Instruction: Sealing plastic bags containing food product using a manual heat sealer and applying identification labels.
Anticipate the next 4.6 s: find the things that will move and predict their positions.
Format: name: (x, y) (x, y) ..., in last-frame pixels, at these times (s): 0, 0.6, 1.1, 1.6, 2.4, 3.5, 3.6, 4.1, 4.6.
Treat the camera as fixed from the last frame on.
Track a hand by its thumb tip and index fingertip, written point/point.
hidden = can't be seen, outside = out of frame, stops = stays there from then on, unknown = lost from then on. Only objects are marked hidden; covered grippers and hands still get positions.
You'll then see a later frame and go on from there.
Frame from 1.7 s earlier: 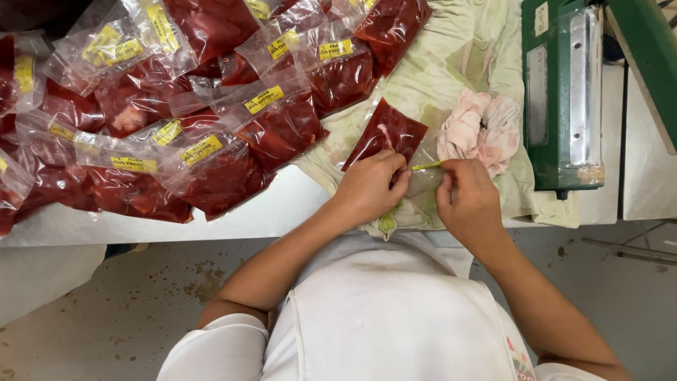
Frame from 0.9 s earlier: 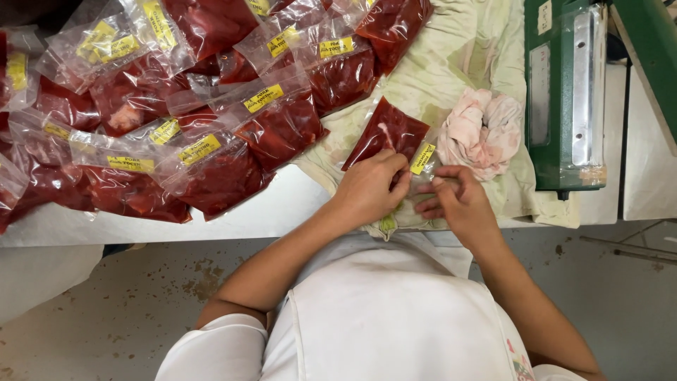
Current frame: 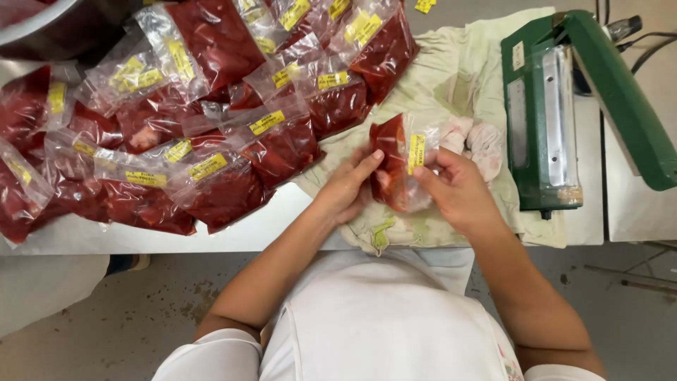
labeled plastic bag of red meat: (402, 164) (509, 193) (504, 184) (501, 190) (529, 121) (520, 124) (520, 124) (521, 123) (542, 116)
small yellow label: (416, 153) (556, 188) (548, 176) (546, 182) (566, 110) (559, 109) (559, 110) (561, 110) (582, 108)
green heat sealer with lever: (582, 111) (582, 111) (582, 111) (582, 111) (582, 111) (562, 108) (562, 110) (566, 113) (578, 100)
left hand: (388, 150)/(381, 140) (488, 193)/(488, 169) (480, 180)/(479, 156) (480, 183)/(482, 159) (516, 116)/(508, 107) (506, 119)/(499, 110) (506, 119)/(498, 113) (508, 118)/(501, 111) (538, 114)/(529, 103)
right hand: (416, 167)/(416, 166) (561, 237)/(558, 231) (573, 232)/(584, 222) (568, 229)/(549, 233) outside (618, 145)/(612, 117) (617, 145)/(611, 116) (620, 142)/(614, 116) (673, 98)/(669, 71)

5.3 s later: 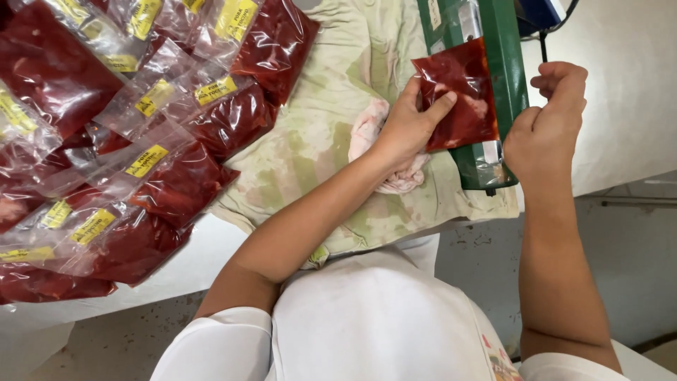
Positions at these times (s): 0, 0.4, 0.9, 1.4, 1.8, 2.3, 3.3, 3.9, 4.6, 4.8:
labeled plastic bag of red meat: (459, 95) (459, 92) (460, 85) (384, 162) (364, 174) (332, 167) outside outside stops
small yellow label: hidden hidden (498, 84) (407, 204) (390, 207) (317, 109) outside outside stops
green heat sealer with lever: (489, 79) (488, 76) (503, 69) (507, 74) stops
unlabeled plastic bag of red meat: hidden hidden hidden hidden hidden hidden outside outside (190, 290) (274, 247)
left hand: (451, 92)/(445, 78) (449, 89)/(443, 80) (456, 82)/(446, 63) (365, 149)/(377, 128) (335, 168)/(342, 148) (271, 203)/(251, 162) (171, 256)/(174, 235) outside (188, 248)/(189, 238) (264, 221)/(267, 218)
right hand: (542, 118)/(539, 74) (546, 120)/(540, 74) (610, 71)/(611, 32) (416, 177)/(395, 162) (391, 197)/(388, 184) (355, 167)/(353, 165) (215, 8)/outside (208, 137)/(189, 107) (252, 237)/(258, 226) (334, 193)/(334, 193)

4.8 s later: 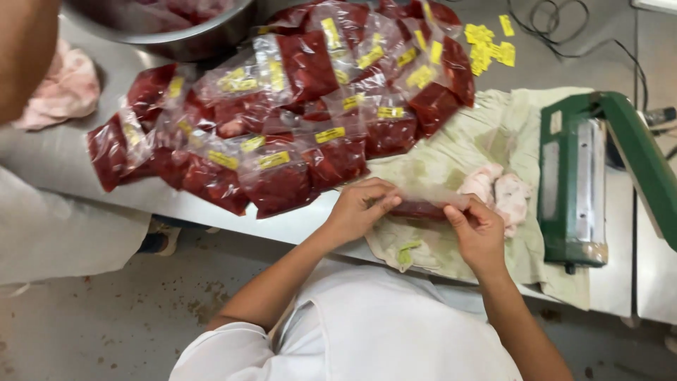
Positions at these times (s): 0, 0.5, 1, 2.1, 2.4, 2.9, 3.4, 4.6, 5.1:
unlabeled plastic bag of red meat: (420, 204) (444, 204) (452, 200) (446, 208) (444, 207) (422, 213) (435, 212) (444, 214) (441, 209)
pink stained wiping rag: (497, 196) (497, 196) (497, 196) (497, 196) (501, 198) (442, 191) (461, 205) (494, 157) (494, 157)
left hand: (400, 197)/(400, 197) (416, 186)/(418, 184) (428, 182)/(427, 178) (414, 200)/(413, 200) (415, 193)/(416, 192) (416, 202)/(402, 206) (413, 201)/(417, 203) (411, 201)/(411, 210) (411, 199)/(407, 179)
right hand: (447, 205)/(445, 207) (481, 205)/(478, 204) (486, 205)/(481, 203) (489, 203)/(495, 183) (512, 185)/(525, 180) (409, 227)/(415, 164) (452, 222)/(451, 210) (470, 212)/(464, 209) (456, 205)/(458, 209)

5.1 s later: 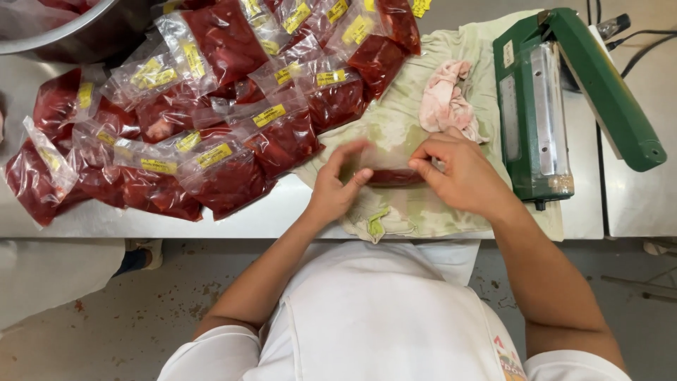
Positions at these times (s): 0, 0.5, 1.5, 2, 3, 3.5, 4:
green heat sealer with lever: (571, 104) (571, 104) (571, 104) (571, 104) (571, 104) (571, 104) (551, 102)
unlabeled plastic bag of red meat: (394, 173) (508, 188) (534, 112) (537, 114) (534, 115) (530, 117) (524, 117)
left hand: (368, 167)/(361, 146) (481, 177)/(489, 171) (549, 105)/(499, 101) (554, 108)/(503, 101) (520, 103)/(509, 101) (522, 106)/(504, 93) (519, 108)/(502, 95)
right hand: (413, 164)/(415, 169) (561, 176)/(555, 180) (584, 105)/(587, 107) (589, 122)/(592, 124) (584, 143)/(587, 146) (651, 96)/(644, 92) (593, 137)/(602, 109)

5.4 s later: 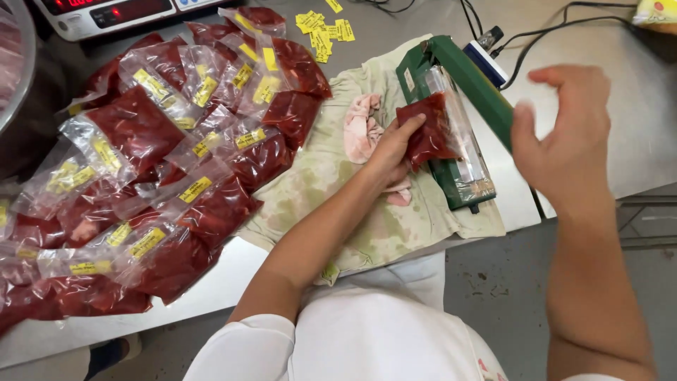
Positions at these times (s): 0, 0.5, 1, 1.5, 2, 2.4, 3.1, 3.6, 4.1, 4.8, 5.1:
unlabeled plastic bag of red meat: (434, 129) (391, 199) (444, 215) (444, 130) (440, 129) (436, 128) (437, 129) (422, 134) (331, 208) (337, 209) (336, 211)
left hand: (424, 117)/(420, 116) (383, 173)/(394, 186) (423, 212)/(426, 199) (429, 127)/(423, 124) (429, 124)/(425, 118) (431, 124)/(422, 125) (427, 123)/(424, 126) (414, 117)/(410, 113) (321, 194)/(302, 171) (335, 212)/(334, 178) (335, 212)/(333, 175)
right hand: (516, 121)/(524, 90) (408, 196)/(411, 191) (468, 191)/(480, 210) (484, 105)/(475, 110) (507, 128)/(499, 113) (500, 147)/(495, 129) (500, 149)/(493, 133) (534, 134)/(532, 112) (368, 198)/(368, 204) (364, 203)/(360, 211) (370, 189)/(373, 191)

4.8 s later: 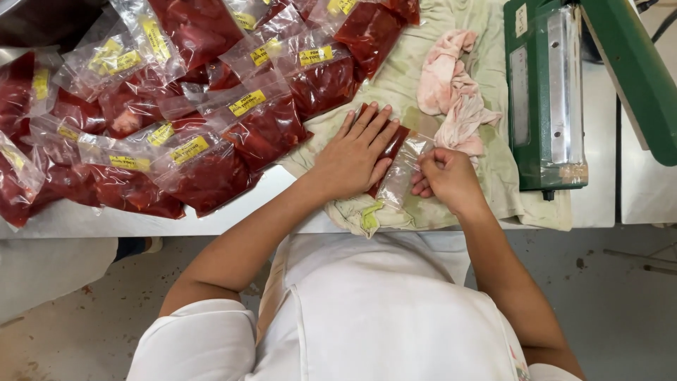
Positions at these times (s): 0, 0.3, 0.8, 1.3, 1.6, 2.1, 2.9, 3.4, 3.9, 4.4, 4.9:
unlabeled plastic bag of red meat: (391, 159) (393, 160) (375, 156) (375, 156) (375, 156) (375, 156) (375, 156) (372, 152) stops
pink stained wiping rag: (454, 91) (454, 91) (419, 119) (430, 121) (459, 127) (433, 156) (445, 137) (475, 145) (463, 166) (460, 164) (462, 161)
left hand: (389, 161)/(397, 122) (391, 161)/(399, 118) (330, 172)/(323, 173) (326, 172)/(321, 174) (324, 175)/(319, 176) (326, 177)/(320, 177) (322, 168)/(315, 169) (383, 197)/(382, 194) (386, 188)/(379, 189) (375, 182)/(367, 184) (379, 203)/(373, 190)
right hand: (422, 158)/(416, 166) (436, 144)/(438, 147) (391, 144)/(380, 118) (405, 138)/(391, 118) (432, 165)/(426, 132) (401, 203)/(388, 172) (410, 182)/(405, 150) (435, 161)/(445, 152) (410, 205)/(410, 174) (399, 203)/(389, 176) (401, 204)/(384, 178)

